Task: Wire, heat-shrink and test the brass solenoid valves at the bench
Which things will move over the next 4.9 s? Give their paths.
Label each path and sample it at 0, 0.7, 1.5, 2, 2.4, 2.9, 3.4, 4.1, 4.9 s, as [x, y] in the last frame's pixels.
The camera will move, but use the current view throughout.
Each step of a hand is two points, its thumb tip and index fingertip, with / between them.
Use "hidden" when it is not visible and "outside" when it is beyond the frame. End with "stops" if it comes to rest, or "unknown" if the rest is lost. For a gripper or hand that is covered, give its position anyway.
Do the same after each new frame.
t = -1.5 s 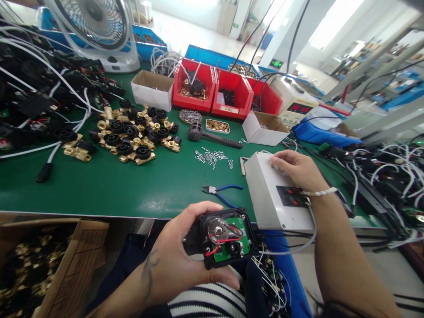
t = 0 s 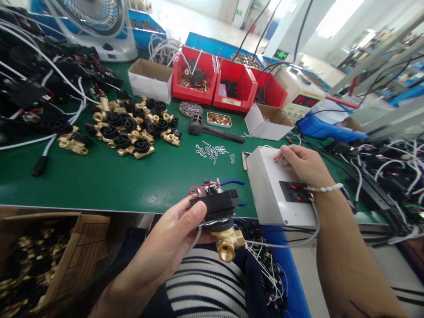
black actuator with brass valve assembly: [219, 216] [213, 205] [206, 208] [208, 207] [212, 209] [207, 207] [208, 207] [207, 207] [180, 218]
left hand: [207, 198]/[220, 196] [195, 191]/[206, 183] [187, 194]/[212, 195] [189, 190]/[204, 184] [190, 195]/[205, 187] [190, 194]/[210, 194] [191, 194]/[211, 195] [192, 194]/[210, 196] [186, 199]/[212, 201]
right hand: [279, 145]/[277, 159] [279, 144]/[277, 159] [280, 145]/[276, 159] [278, 146]/[276, 159] [277, 147]/[276, 159] [275, 148]/[276, 158] [273, 150]/[276, 158] [272, 150]/[275, 158] [272, 156]/[274, 155]

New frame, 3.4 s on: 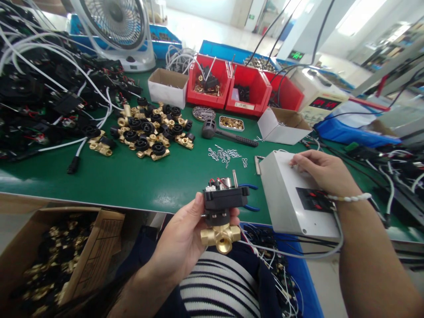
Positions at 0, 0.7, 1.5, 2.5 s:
black actuator with brass valve assembly: [223, 210] [222, 211] [198, 219] [226, 211]
left hand: [205, 197]/[226, 199] [207, 197]/[225, 199] [204, 201]/[229, 205] [240, 227]/[215, 193]

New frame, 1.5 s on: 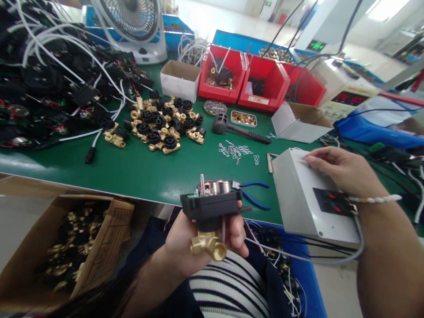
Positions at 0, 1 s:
black actuator with brass valve assembly: [212, 214] [240, 207]
left hand: [218, 196]/[244, 201] [256, 225]/[228, 188]

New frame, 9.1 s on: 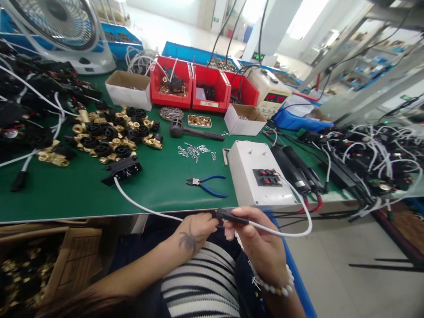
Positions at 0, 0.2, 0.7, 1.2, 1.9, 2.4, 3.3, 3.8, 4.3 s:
black actuator housing with white lead: [124, 169] [124, 169] [124, 169] [124, 169] [124, 169] [126, 178] [165, 215] [159, 217] [156, 187]
white test cable with black connector: [301, 234] [319, 221] [304, 216] [299, 220] [272, 218] [240, 204] stops
left hand: [217, 224]/[219, 233] [208, 224]/[212, 222] [201, 222]/[203, 218] [200, 221]/[204, 225] [204, 216]/[205, 227] [137, 178]/[124, 166] [179, 238]/[157, 190] [177, 237]/[152, 188] [137, 168]/[135, 159]
right hand: [243, 225]/[237, 212] [260, 220]/[254, 212] [250, 218]/[243, 213] [248, 226]/[243, 218] [233, 218]/[226, 213] [272, 156]/[268, 154] [257, 170]/[251, 172] unknown

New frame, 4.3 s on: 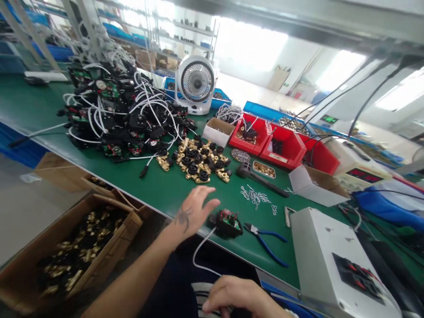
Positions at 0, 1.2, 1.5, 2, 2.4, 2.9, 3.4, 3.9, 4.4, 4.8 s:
black actuator housing with white lead: [228, 223] [228, 223] [228, 223] [228, 223] [230, 222] [230, 216] [249, 230] [258, 224] [263, 241] [260, 238]
brass valve body with black collar: [163, 163] [244, 270] [252, 276] [254, 277] [257, 275] [238, 259] [241, 267] [254, 252] [268, 283] [266, 277]
left hand: [214, 198]/[211, 188] [278, 295]/[270, 245] [284, 307]/[282, 263] [255, 261]/[265, 283] [243, 231]/[231, 207] [228, 200]/[235, 196] [250, 231]/[254, 204] [260, 269]/[252, 209] [269, 293]/[257, 230] [267, 285]/[255, 232]
right hand: outside/[197, 310] [265, 271]/[257, 260] [269, 279]/[252, 248] [253, 285]/[251, 266] [274, 287]/[266, 256] [253, 275]/[250, 248] [256, 272]/[248, 253] [272, 251]/[258, 240] unknown

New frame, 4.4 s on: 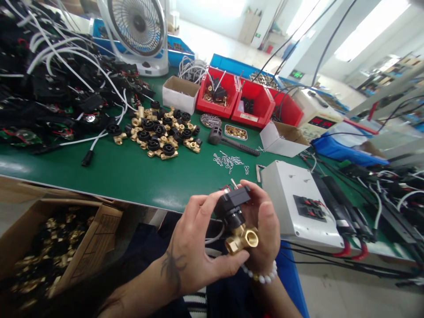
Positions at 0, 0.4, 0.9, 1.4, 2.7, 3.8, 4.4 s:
black actuator housing with white lead: [232, 201] [228, 199] [209, 189] [207, 188] [207, 191] [208, 191] [212, 200]
brass valve body with black collar: [240, 235] [238, 230] [217, 206] [214, 205] [213, 206] [216, 216] [221, 227]
small metal retaining pin: hidden hidden hidden hidden hidden [227, 202] [216, 208]
left hand: [238, 245]/[223, 192] [237, 239]/[222, 195] [217, 210]/[205, 183] [214, 208]/[203, 181] [214, 209]/[204, 183] [215, 219]/[202, 181] [220, 230]/[212, 185]

